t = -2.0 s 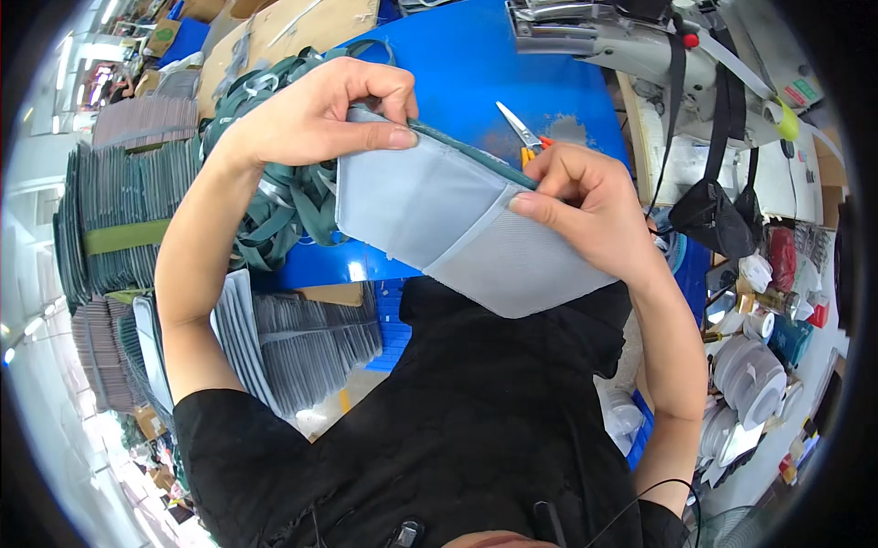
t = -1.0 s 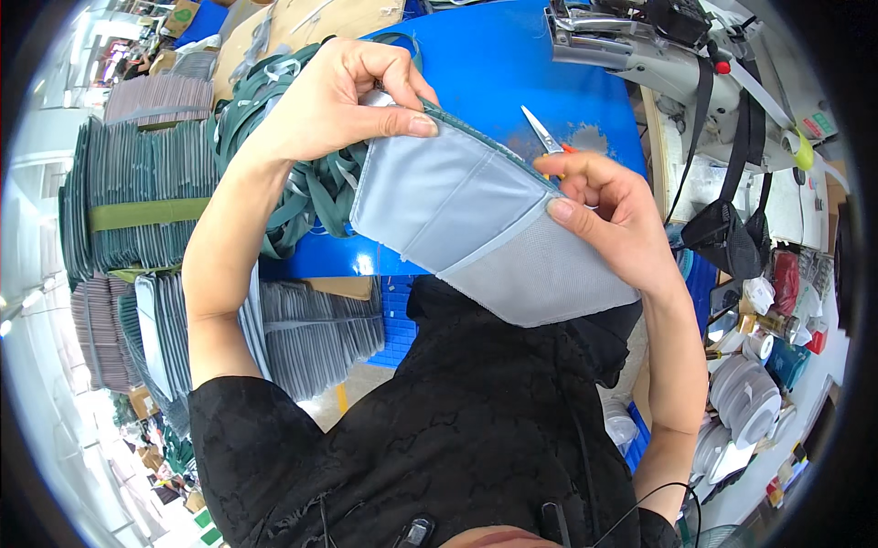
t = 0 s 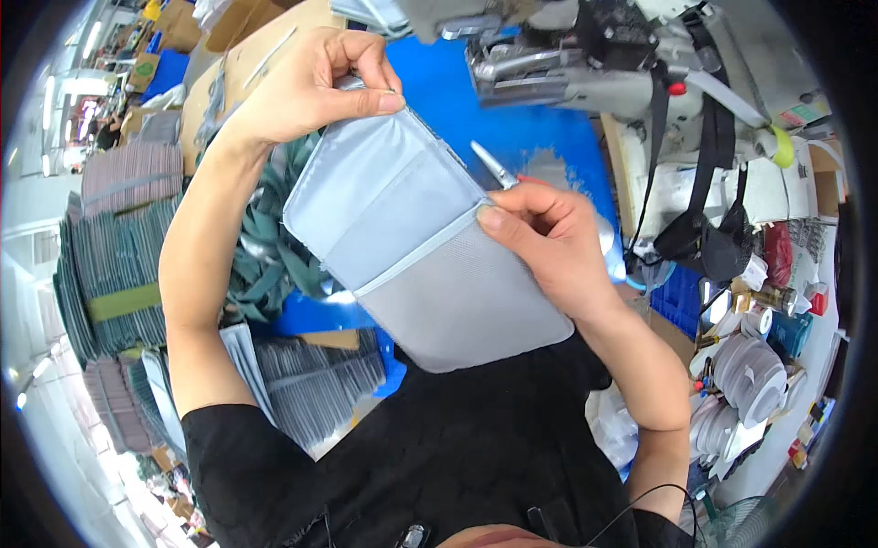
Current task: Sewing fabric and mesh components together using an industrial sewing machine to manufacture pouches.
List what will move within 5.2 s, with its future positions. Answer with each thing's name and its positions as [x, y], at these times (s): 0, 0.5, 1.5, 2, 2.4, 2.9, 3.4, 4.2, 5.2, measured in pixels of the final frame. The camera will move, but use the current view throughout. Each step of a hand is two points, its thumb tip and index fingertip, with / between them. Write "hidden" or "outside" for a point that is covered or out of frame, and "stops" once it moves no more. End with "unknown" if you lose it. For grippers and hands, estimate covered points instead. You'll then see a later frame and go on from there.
gray mesh-pocket panel with green back: [423, 247] [421, 192] [420, 138] [415, 102] [429, 73] [357, 78] [444, 135] [442, 79] [475, 249]
green zipper strip loop: [442, 144] hidden hidden [498, 220] [478, 168] [491, 162] [492, 132] [484, 151] [491, 110]
left hand: [397, 109]/[370, 102] [413, 40]/[426, 12] [423, 255]/[476, 186] [370, 192]/[461, 154] [370, 94]/[452, 70] [440, 138]/[472, 86] [462, 238]/[477, 172] [379, 114]/[458, 80] [499, 140]/[490, 92]
right hand: [482, 221]/[478, 215] [486, 150]/[480, 144] [493, 101]/[476, 108] [494, 153]/[481, 129] [479, 112]/[469, 103] [480, 112]/[472, 98] [488, 149]/[479, 116] [484, 119]/[477, 104] [487, 122]/[482, 99]

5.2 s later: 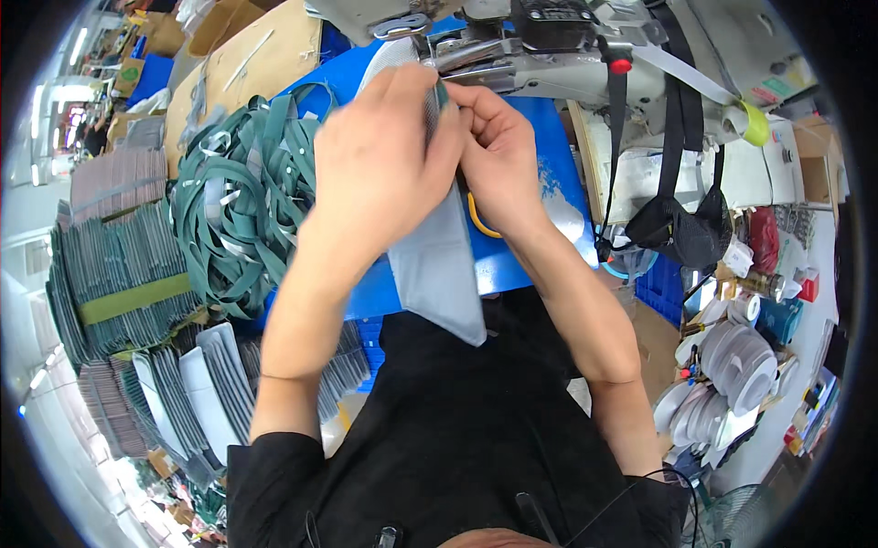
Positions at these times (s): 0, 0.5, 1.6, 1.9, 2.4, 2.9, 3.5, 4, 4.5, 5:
gray mesh-pocket panel with green back: [428, 240] [383, 194] [372, 64] [320, 62] [409, 77] [376, 120] [388, 139] [386, 138] [392, 146] [388, 136]
green zipper strip loop: [439, 103] [477, 197] [436, 146] [441, 159] [453, 140] [400, 242] [417, 228] [450, 145] [462, 143] [470, 168]
left hand: [446, 132]/[435, 85] [369, 306]/[436, 269] [326, 108]/[396, 70] [352, 136]/[405, 82] [434, 169]/[435, 86] [343, 211]/[354, 154] [369, 199]/[379, 152] [376, 223]/[416, 168] [378, 234]/[437, 178] [412, 231]/[457, 181]
right hand: [436, 115]/[432, 93] [475, 242]/[468, 204] [432, 105]/[428, 93] [433, 110]/[428, 96] [449, 149]/[450, 112] [435, 231]/[441, 197] [467, 168]/[478, 157] [470, 168]/[474, 116] [468, 183]/[459, 136] [465, 213]/[458, 184]

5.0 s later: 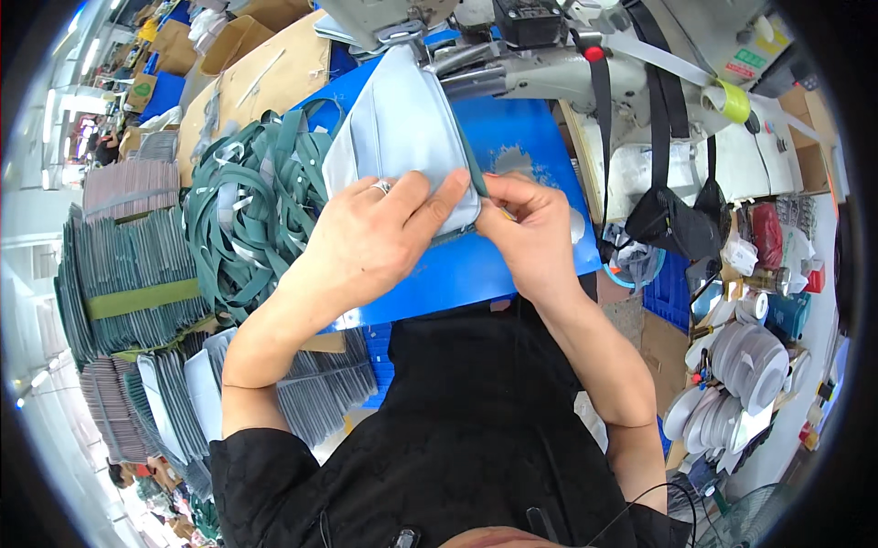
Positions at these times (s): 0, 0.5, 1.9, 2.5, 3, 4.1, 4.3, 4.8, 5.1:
gray mesh-pocket panel with green back: [398, 137] [394, 85] [374, 213] [459, 212] [431, 197] [384, 173] [383, 177] [385, 173] [381, 155]
green zipper strip loop: [473, 167] [441, 121] [436, 96] [435, 94] [511, 286] hidden hidden hidden [440, 247]
left hand: [420, 226]/[461, 175] [390, 144]/[436, 93] [381, 121]/[413, 77] [436, 112]/[422, 94] [411, 153]/[435, 120] [312, 183]/[304, 148] [310, 180]/[300, 147] [308, 179]/[301, 144] [306, 154]/[300, 121]
right hand: [470, 210]/[462, 182] [438, 129]/[432, 110] [431, 99]/[433, 99] [444, 103]/[435, 103] [443, 147]/[436, 123] [583, 67]/[546, 80] [460, 179]/[459, 153] [470, 174]/[446, 148] [456, 136]/[432, 117]

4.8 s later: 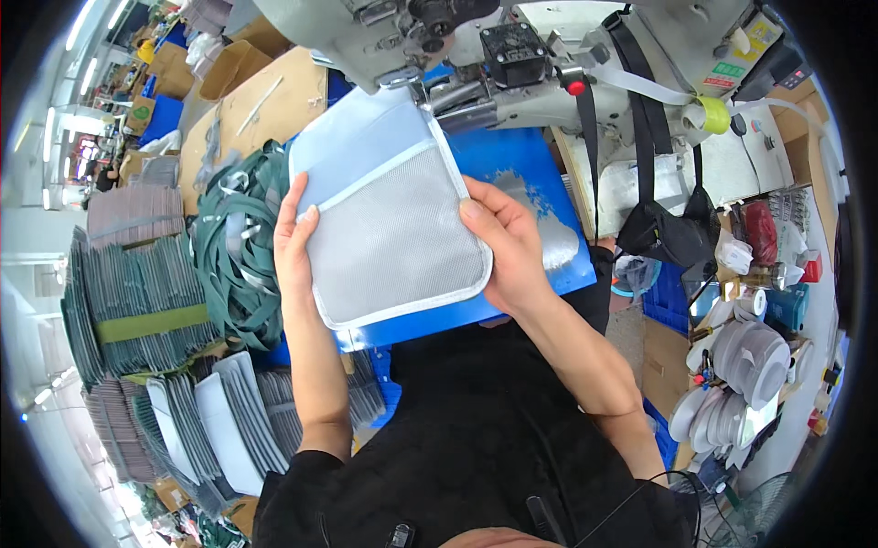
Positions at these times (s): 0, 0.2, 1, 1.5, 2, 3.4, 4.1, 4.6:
gray mesh-pocket panel with green back: [387, 203] [381, 189] [355, 155] [316, 190] [320, 199] [472, 301] [464, 291] [444, 288]
green zipper strip loop: hidden [441, 271] [386, 248] [364, 239] hidden [478, 356] [471, 348] [454, 344]
red and yellow handled scissors: [476, 213] [476, 213] [476, 213] [476, 213] [488, 219] [503, 223] [485, 229] [485, 229]
left hand: [314, 209]/[305, 175] [311, 186]/[302, 153] [301, 142]/[318, 132] [283, 223]/[291, 210] [272, 235]/[279, 222] [454, 318]/[441, 288] [458, 289]/[425, 240] [352, 316]/[338, 297]
right hand: [466, 203]/[443, 178] [452, 168]/[429, 149] unknown

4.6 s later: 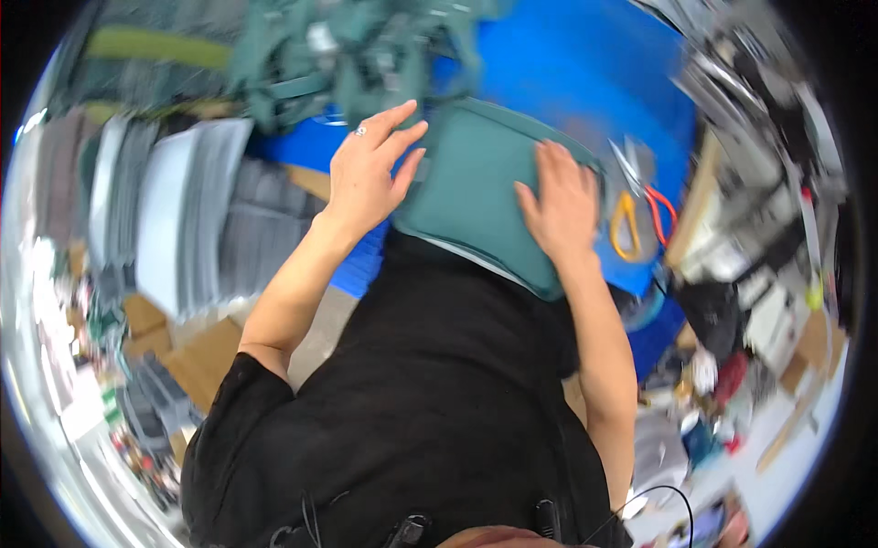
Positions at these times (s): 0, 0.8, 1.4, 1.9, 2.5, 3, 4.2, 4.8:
gray mesh-pocket panel with green back: [491, 192] [509, 152] [509, 152] [512, 139] [520, 144] [523, 154] hidden hidden
green zipper strip loop: [480, 253] [458, 121] [458, 121] [518, 134] [568, 168] [573, 185] hidden hidden
plain gray fabric panel: hidden [459, 260] [480, 250] [500, 212] [532, 214] [534, 221] [578, 85] [574, 84]
left hand: [414, 153]/[419, 123] [441, 295]/[462, 260] [470, 138]/[460, 148] [466, 120]/[463, 115] [478, 142]/[474, 127] [478, 155]/[466, 141] [661, 9]/outside outside
right hand: [526, 186]/[547, 146] [551, 185]/[535, 164] [550, 207]/[555, 215] [552, 165]/[558, 160] [609, 227]/[629, 223] [611, 236]/[640, 238] [654, 128]/[635, 123] [670, 111]/[657, 97]

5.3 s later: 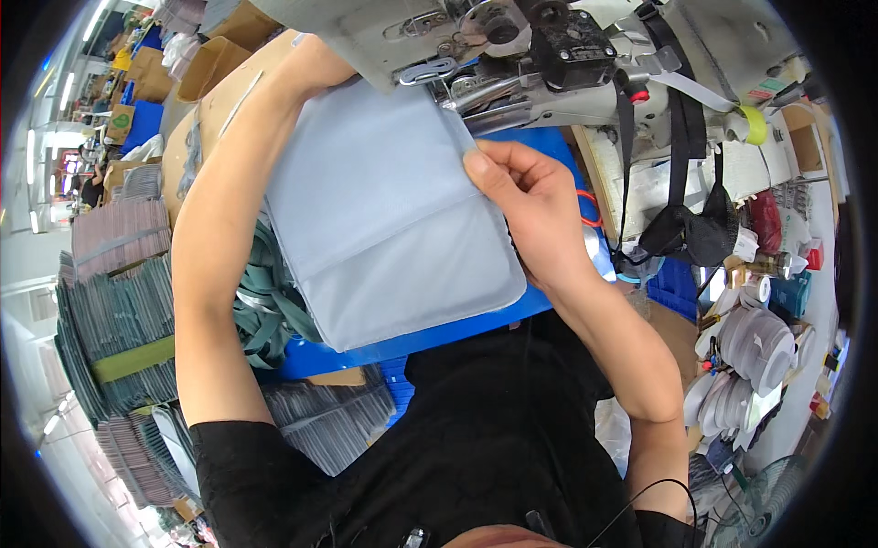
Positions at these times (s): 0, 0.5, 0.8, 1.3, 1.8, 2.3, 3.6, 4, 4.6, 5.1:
gray mesh-pocket panel with green back: hidden [423, 268] [464, 232] [463, 190] hidden hidden [420, 186] [401, 145] [391, 219] [412, 217]
green zipper strip loop: hidden [401, 283] [472, 231] [468, 198] [469, 173] hidden [421, 180] [419, 151] [431, 180] [447, 182]
plain gray fabric panel: [391, 212] [377, 187] [408, 153] [409, 163] [399, 140] [351, 130] [362, 135] [336, 118] [391, 117] [394, 116]
left hand: [370, 42]/[368, 15] [336, 70]/[323, 37] [460, 211]/[428, 165] [440, 211]/[429, 191] [444, 198]/[440, 200] [448, 179]/[449, 173] [379, 128]/[380, 119] [400, 217]/[413, 201] [350, 157]/[379, 105] [315, 143]/[403, 114]
right hand: [469, 162]/[458, 156] [443, 125]/[432, 135] [455, 127]/[449, 128] [452, 211]/[471, 180] [462, 187]/[461, 184] [455, 169]/[447, 164] [441, 116]/[438, 124] [439, 127]/[439, 133] [438, 152]/[434, 137] [443, 147]/[435, 131]

